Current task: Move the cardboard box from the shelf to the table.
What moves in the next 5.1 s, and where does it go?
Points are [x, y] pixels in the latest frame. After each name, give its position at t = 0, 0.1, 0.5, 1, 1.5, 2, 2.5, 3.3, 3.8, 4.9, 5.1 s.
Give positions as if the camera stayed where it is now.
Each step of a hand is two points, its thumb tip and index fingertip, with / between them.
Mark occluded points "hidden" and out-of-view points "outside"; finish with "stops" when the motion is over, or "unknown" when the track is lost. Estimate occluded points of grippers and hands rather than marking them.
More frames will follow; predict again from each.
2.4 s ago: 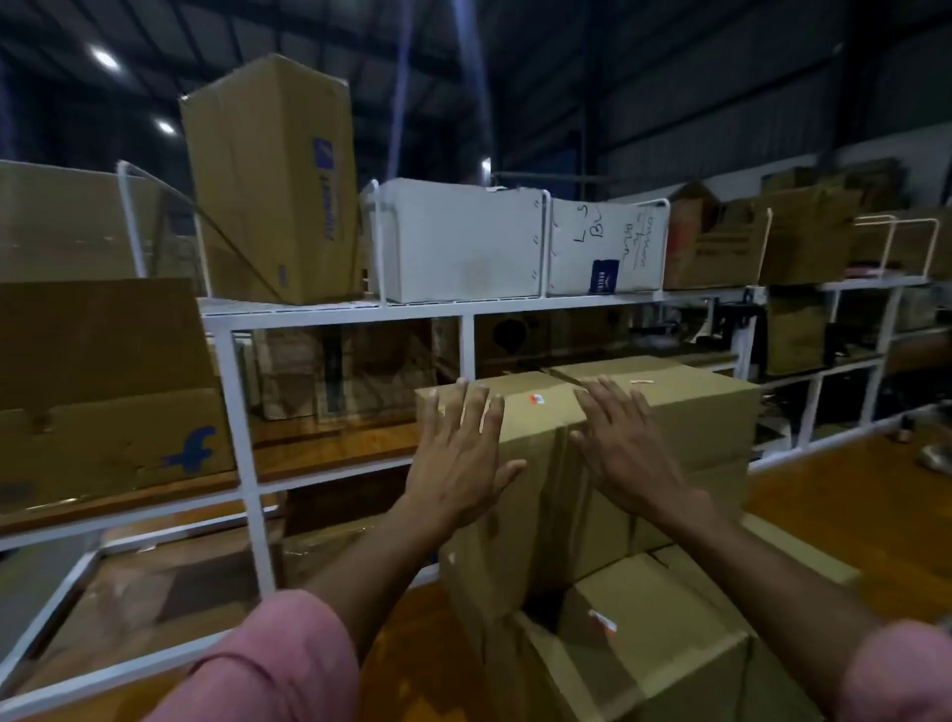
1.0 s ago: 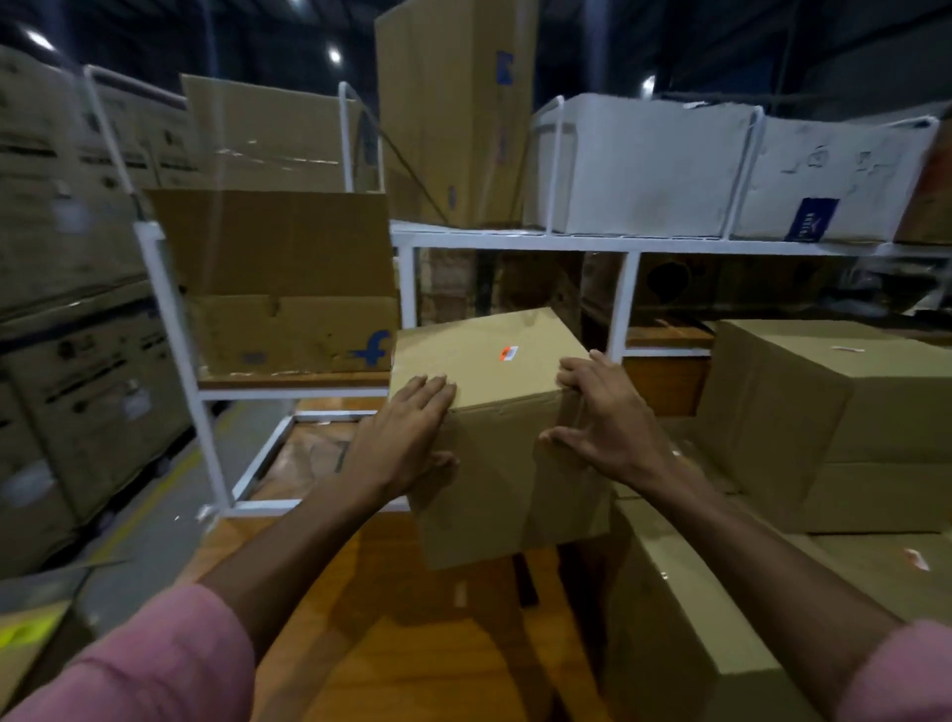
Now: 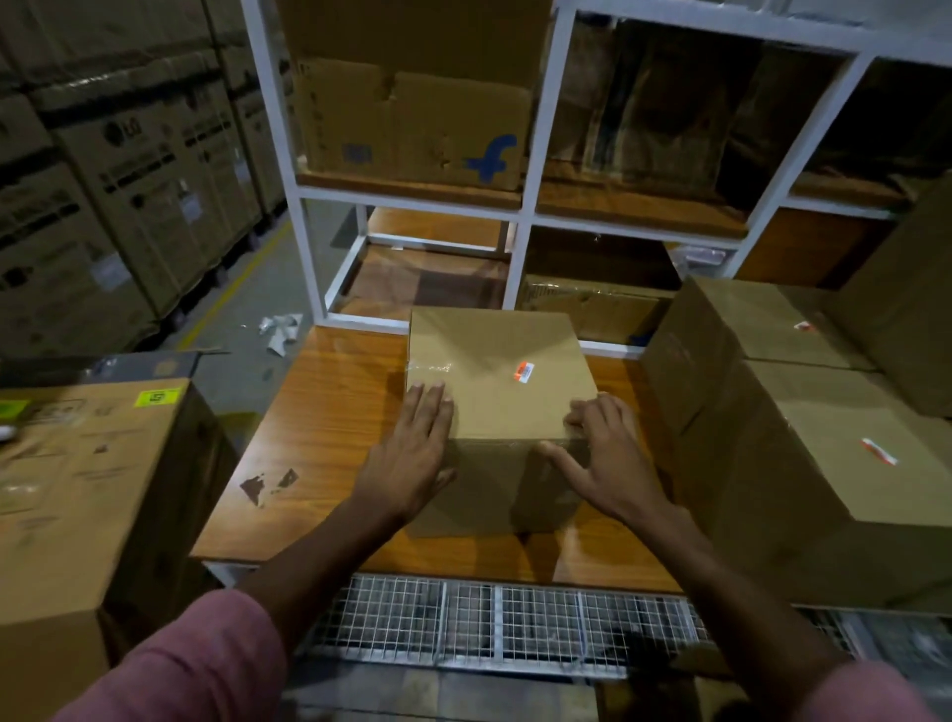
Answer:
small orange and white label: [524, 372] [523, 372] [524, 370] [522, 373] [523, 368] [524, 366] [523, 366] [523, 365] [528, 362] [527, 350] [532, 353]
right hand: [543, 443]/[567, 420] [545, 421]/[563, 420] [507, 375]/[523, 372] [528, 358]/[528, 364] [519, 368]/[523, 371] [522, 368]/[526, 372] [518, 369]/[524, 371] [526, 364]/[526, 378] [536, 358]/[534, 369] [531, 350]/[536, 355] [533, 353]/[538, 358]

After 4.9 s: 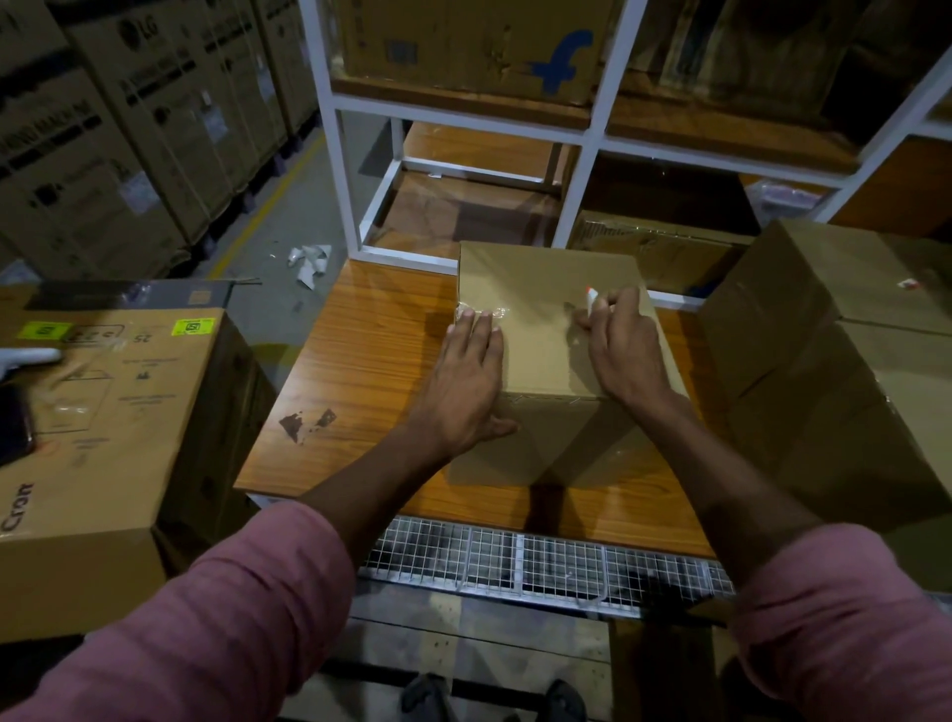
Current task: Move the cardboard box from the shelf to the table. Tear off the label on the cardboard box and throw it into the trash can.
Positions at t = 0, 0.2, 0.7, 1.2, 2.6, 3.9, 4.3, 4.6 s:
plain cardboard box: [553, 365] [556, 366] [557, 366] [548, 363] [478, 383] stops
small orange and white label: [592, 298] [599, 301] [608, 297] [578, 302] outside outside hidden hidden
left hand: [520, 420]/[496, 320] [519, 422]/[496, 320] [521, 417]/[498, 320] [521, 415]/[498, 320] outside/[946, 672] outside outside/[896, 686] [831, 704]/[827, 636]
right hand: [600, 299]/[602, 304] [601, 302]/[605, 308] [605, 293]/[610, 306] [583, 301]/[584, 309] outside outside outside outside/[920, 716]

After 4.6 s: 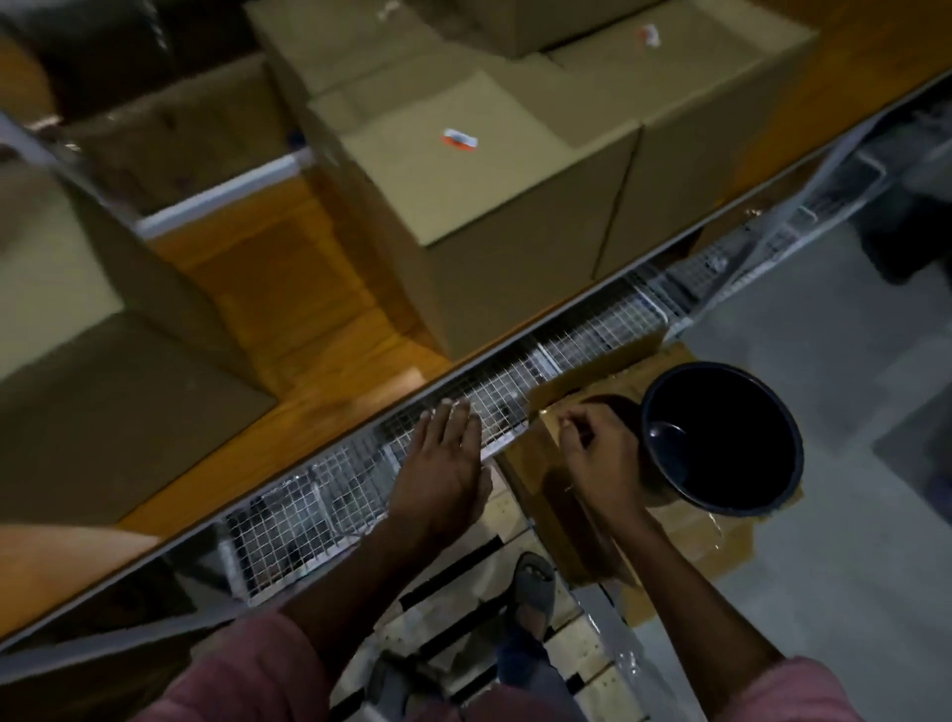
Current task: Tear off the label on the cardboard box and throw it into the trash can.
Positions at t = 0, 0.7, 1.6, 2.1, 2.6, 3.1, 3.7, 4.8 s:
plain cardboard box: [97, 357] [97, 357] outside outside outside outside stops
plain cardboard box: [476, 201] [476, 201] [476, 201] [476, 201] [476, 201] [476, 201] [476, 201] [446, 244]
small orange and white label: [460, 140] [460, 140] [460, 140] [460, 140] [460, 140] [460, 140] hidden [394, 194]
left hand: [488, 464]/[473, 409] [60, 535]/outside outside outside outside outside [352, 211]/[286, 120] [394, 253]/[324, 178]
right hand: [567, 426]/[559, 417] [140, 448]/[125, 441] outside outside outside outside [384, 78]/[392, 76] [457, 146]/[443, 133]

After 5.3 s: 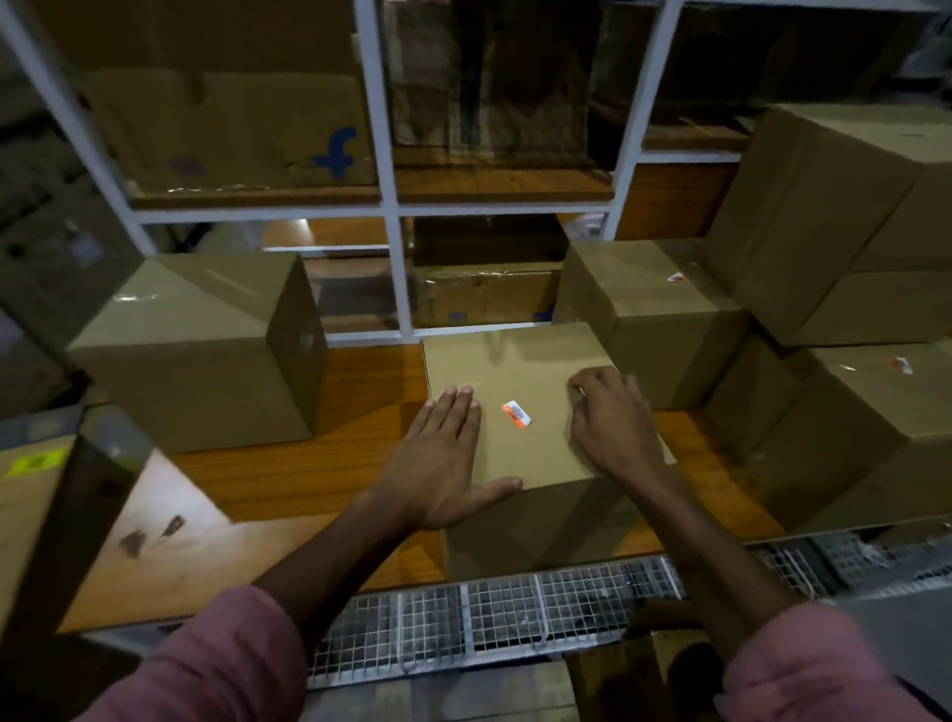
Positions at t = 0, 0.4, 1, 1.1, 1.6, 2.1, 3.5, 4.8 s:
plain cardboard box: [535, 447] [463, 447] [455, 451] [456, 449] [458, 449] [459, 446] stops
small orange and white label: [516, 414] [394, 425] [392, 428] [393, 427] [392, 423] [386, 407] [395, 439] [403, 432]
left hand: [519, 477]/[476, 395] [402, 487]/[363, 412] [398, 500]/[353, 414] stops
right hand: [580, 399]/[574, 382] [460, 413]/[453, 401] [432, 424]/[426, 413] [431, 425]/[425, 416] [425, 409]/[419, 410] [418, 382]/[411, 386] [431, 416]/[435, 418] [436, 414]/[438, 419]

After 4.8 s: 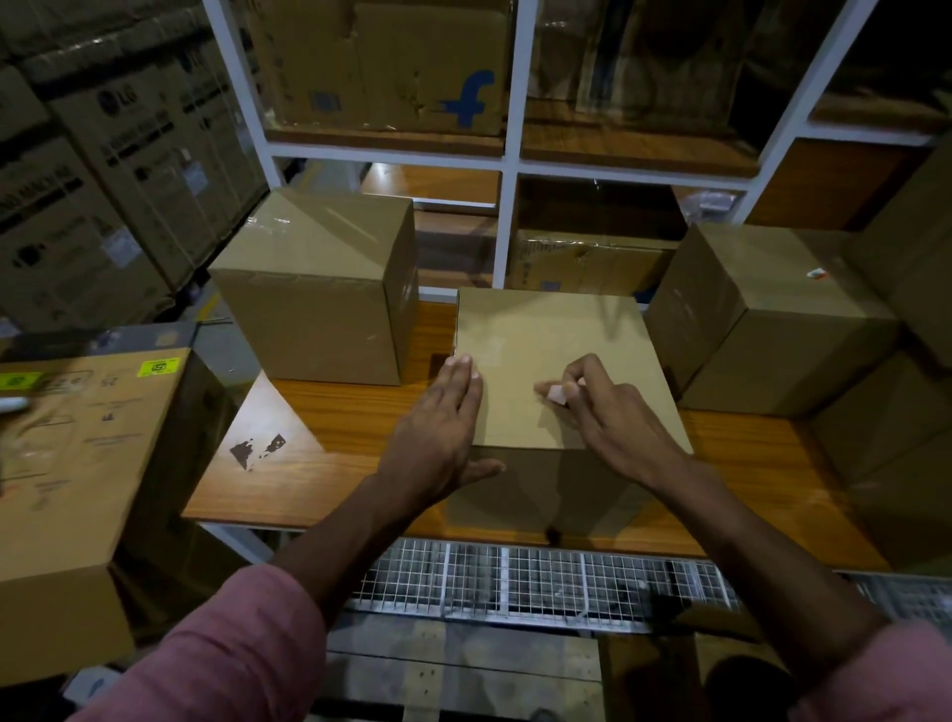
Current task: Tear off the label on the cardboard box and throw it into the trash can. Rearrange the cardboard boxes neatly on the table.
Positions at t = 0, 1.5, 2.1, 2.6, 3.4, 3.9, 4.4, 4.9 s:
plain cardboard box: [550, 417] [514, 437] stops
small orange and white label: [558, 393] [912, 626] outside outside outside outside outside hidden
left hand: [502, 461]/[469, 371] [810, 626]/[834, 534] outside outside outside outside outside/[907, 717] [823, 653]/[826, 582]
right hand: [562, 381]/[561, 386] [933, 633]/[917, 632] outside outside outside outside outside [909, 684]/[904, 670]

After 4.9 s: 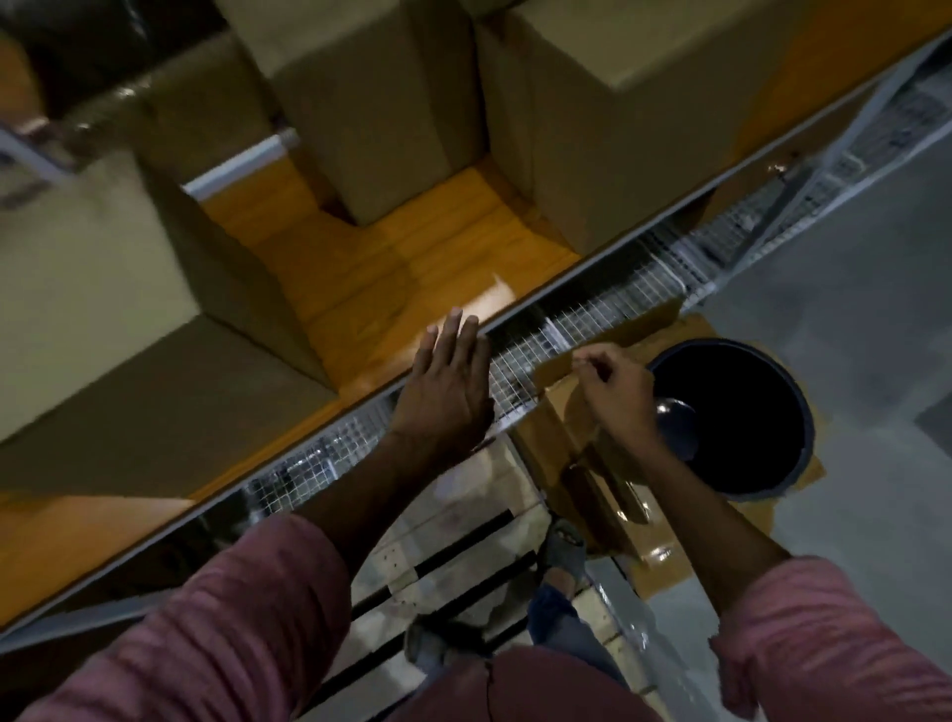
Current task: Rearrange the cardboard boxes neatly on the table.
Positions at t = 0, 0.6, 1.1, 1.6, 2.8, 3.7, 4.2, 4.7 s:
plain cardboard box: [134, 335] [134, 335] [121, 328] [59, 272] [36, 247] [24, 260] stops
left hand: [493, 394]/[477, 330] [171, 388]/[91, 307] [30, 429]/outside outside outside [174, 183]/[98, 92] [349, 104]/[289, 14] [336, 105]/[291, 18]
right hand: [581, 364]/[573, 356] [251, 293]/[221, 295] [125, 371]/[51, 300] [47, 295]/outside [22, 276]/outside [163, 76]/[186, 63] outside outside

